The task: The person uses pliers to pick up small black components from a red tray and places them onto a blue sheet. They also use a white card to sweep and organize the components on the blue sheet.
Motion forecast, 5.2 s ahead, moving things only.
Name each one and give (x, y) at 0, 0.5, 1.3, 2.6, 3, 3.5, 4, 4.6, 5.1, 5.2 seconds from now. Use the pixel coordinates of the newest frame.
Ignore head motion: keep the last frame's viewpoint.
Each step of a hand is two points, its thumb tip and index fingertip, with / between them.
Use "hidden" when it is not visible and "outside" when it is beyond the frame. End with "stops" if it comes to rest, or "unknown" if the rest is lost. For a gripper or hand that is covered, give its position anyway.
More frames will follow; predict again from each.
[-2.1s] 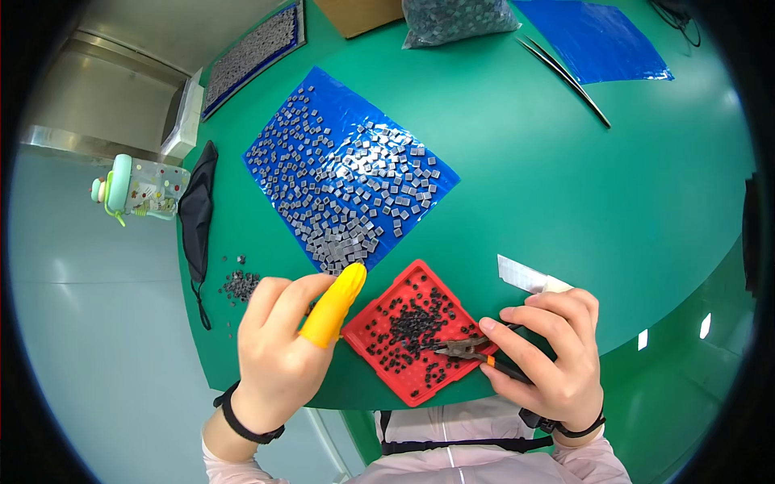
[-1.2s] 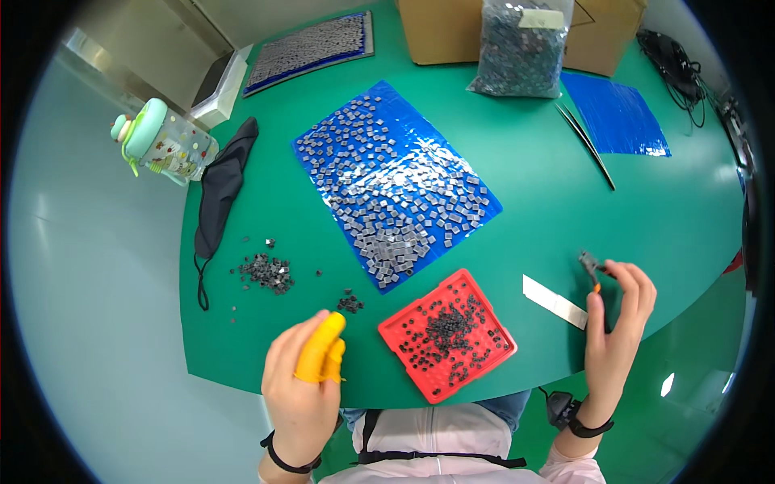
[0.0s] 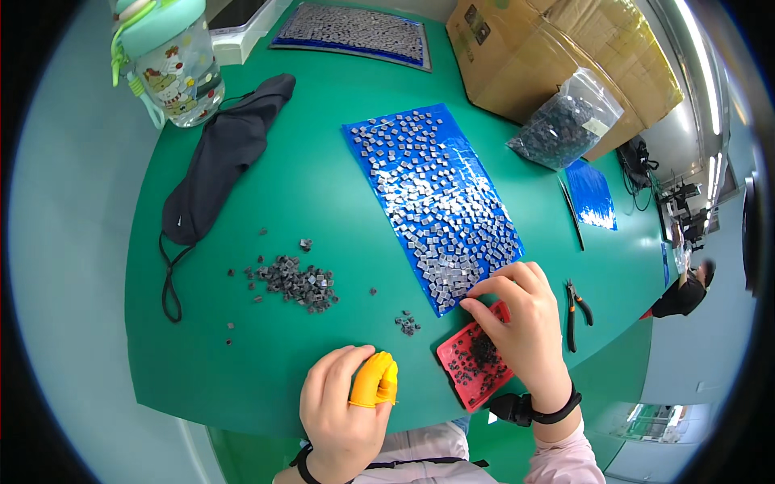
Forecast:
orange and black pliers: (575, 310) (575, 310) (575, 310) (576, 313) (601, 332) (501, 405) (503, 407) (505, 411) (496, 418) (495, 418)
small black component: hidden hidden hidden hidden (450, 406) (462, 410) (465, 411) (472, 414) (458, 422) (457, 423)
left hand: (383, 381)/(376, 361) (389, 371)/(382, 359) (389, 371)/(381, 360) (419, 405)/(418, 389) (441, 409)/(434, 387) (449, 411)/(441, 389) (446, 409)/(447, 389) (466, 413)/(473, 394) (453, 423)/(465, 417) (450, 427)/(463, 419)
right hand: (472, 305)/(481, 295) (473, 305)/(479, 295) (473, 304)/(478, 297) (577, 327)/(586, 306) (591, 336)/(591, 328) (488, 410)/(503, 371) (486, 412)/(503, 372) (485, 417)/(503, 383) (477, 423)/(489, 389) (479, 422)/(489, 391)

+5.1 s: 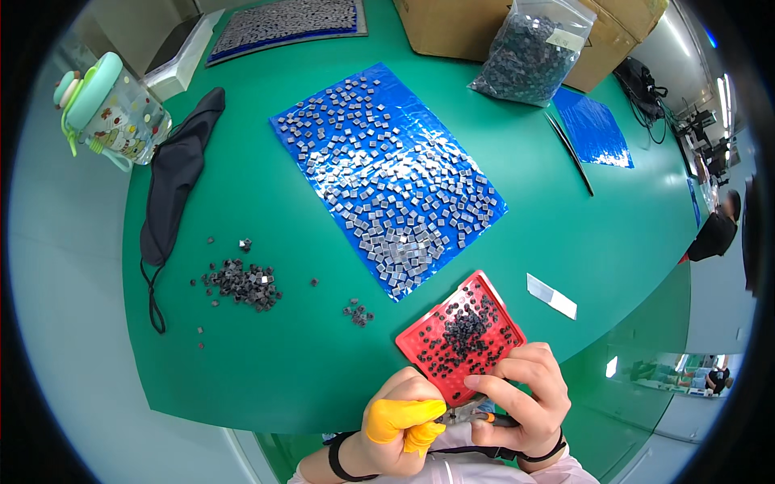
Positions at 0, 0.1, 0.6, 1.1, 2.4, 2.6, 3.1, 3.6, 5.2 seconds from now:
orange and black pliers: (487, 414) (487, 414) (489, 412) (499, 404) (498, 407) (534, 391) (555, 332) (601, 282) (599, 277)
small black component: (440, 419) (441, 419) (438, 418) hidden (445, 421) (422, 418) (430, 416) hidden hidden
left hand: (437, 419)/(445, 414) (436, 422)/(444, 416) (431, 429)/(444, 402) (434, 404)/(433, 383) (442, 413)/(439, 397) (421, 407)/(423, 391) (428, 417)/(428, 394) (317, 352)/(333, 318) (356, 296)/(389, 263)
right hand: (465, 420)/(473, 382) (467, 419)/(474, 383) (468, 417)/(479, 385) (475, 410)/(488, 375) (470, 417)/(485, 379) (503, 395)/(527, 353) (545, 343)/(559, 296) (593, 287)/(605, 260) (588, 288)/(602, 260)

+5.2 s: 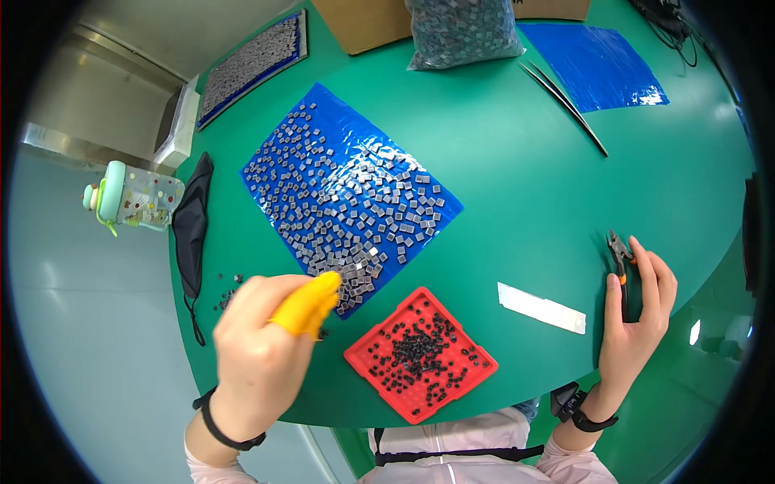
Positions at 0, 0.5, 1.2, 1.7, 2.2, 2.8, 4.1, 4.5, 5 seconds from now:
orange and black pliers: (625, 272) (626, 269) (561, 367) (502, 408) (445, 436) stops
small black component: hidden hidden hidden hidden (393, 425) (401, 427) (399, 433) (414, 427) (401, 441)
left hand: (309, 314)/(323, 287) (301, 336)/(300, 316) (314, 395)/(305, 383) (344, 393)/(339, 375) (376, 413)/(368, 401) (379, 420)/(383, 406) (407, 427)/(399, 418) (416, 425)/(411, 414) (411, 435)/(397, 428)
right hand: (620, 282)/(635, 245) (621, 280)/(637, 242) (549, 361)/(580, 336) (411, 444)/(423, 429) (438, 434)/(445, 418) (438, 432)/(441, 410) (431, 433)/(436, 412) (437, 427)/(439, 408) (433, 439)/(437, 416)

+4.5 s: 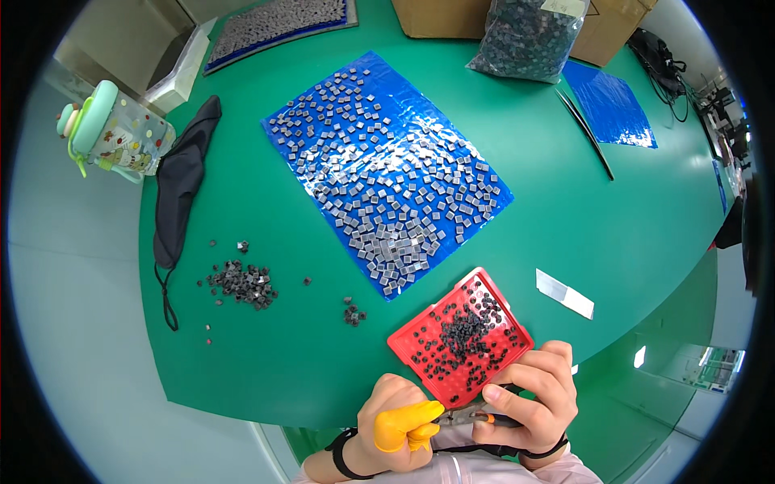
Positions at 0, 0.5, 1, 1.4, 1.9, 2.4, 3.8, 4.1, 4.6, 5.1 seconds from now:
orange and black pliers: (487, 414) (486, 420) (482, 426) (501, 415) (493, 420) (495, 415) (523, 399) (516, 365) (500, 369) (505, 368)
small black component: (436, 420) (438, 433) (430, 437) (434, 435) (441, 432) hidden (413, 426) (414, 418) hidden hidden
left hand: (433, 418)/(437, 405) (441, 427)/(439, 419) (428, 436)/(431, 424) (445, 430)/(438, 412) (435, 430)/(432, 411) (439, 424)/(430, 397) (406, 390)/(407, 416) (414, 393)/(405, 404) (439, 403)/(438, 386) (434, 399)/(447, 380)
right hand: (467, 415)/(487, 390) (465, 427)/(485, 398) (459, 431)/(480, 405) (478, 417)/(499, 392) (467, 425)/(491, 398) (474, 416)/(497, 391) (497, 401)/(528, 373) (511, 374)/(526, 343) (499, 378)/(510, 347) (504, 376)/(516, 348)

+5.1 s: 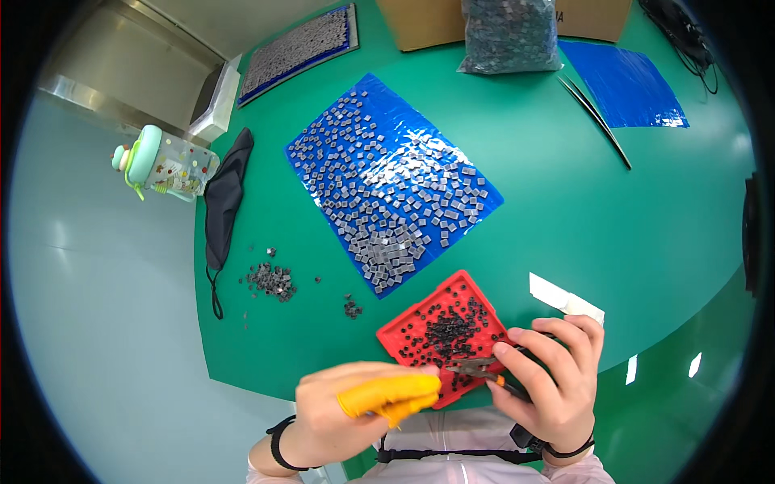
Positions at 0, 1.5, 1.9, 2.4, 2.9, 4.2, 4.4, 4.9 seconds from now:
orange and black pliers: (498, 373) (602, 306) stops
left hand: (419, 392)/(426, 375) (326, 249)/(328, 230) (330, 246)/(331, 230) (330, 249)/(332, 228) (328, 249)/(334, 230) (320, 259)/(323, 240) (305, 279)/(310, 260) (307, 285)/(309, 270)
right hand: (501, 382)/(505, 353) (594, 314)/(614, 283) stops

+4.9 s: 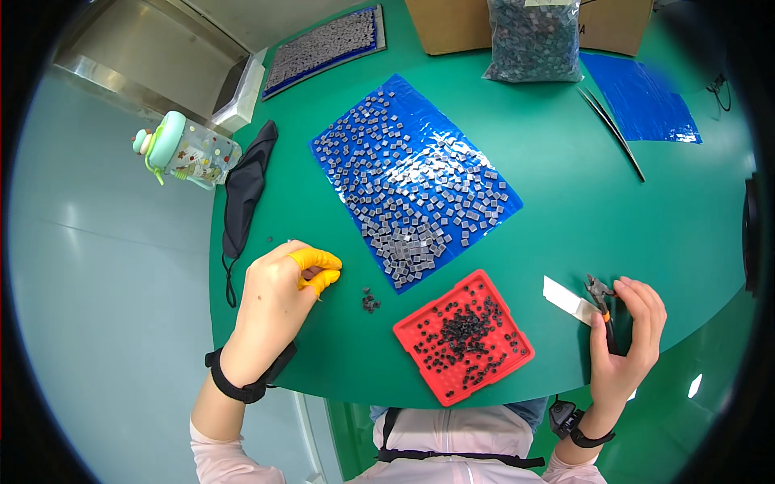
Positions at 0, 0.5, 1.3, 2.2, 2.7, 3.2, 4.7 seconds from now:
orange and black pliers: (607, 310) (548, 395) (498, 406) (501, 401) (490, 406) (489, 410) (507, 369)
small black component: (338, 269) (373, 316) (448, 403) hidden hidden (447, 405) hidden
left hand: (325, 278)/(328, 263) (419, 405)/(415, 383) (438, 399)/(438, 378) (443, 403)/(443, 369) (441, 401)/(435, 385) (436, 398)/(442, 394) (416, 406)/(419, 386)
right hand: (600, 319)/(620, 290) (532, 399)/(554, 367) (484, 408)/(497, 383) (483, 401)/(505, 381) (474, 406)/(489, 384) (472, 411)/(489, 388) (505, 379)/(511, 349)

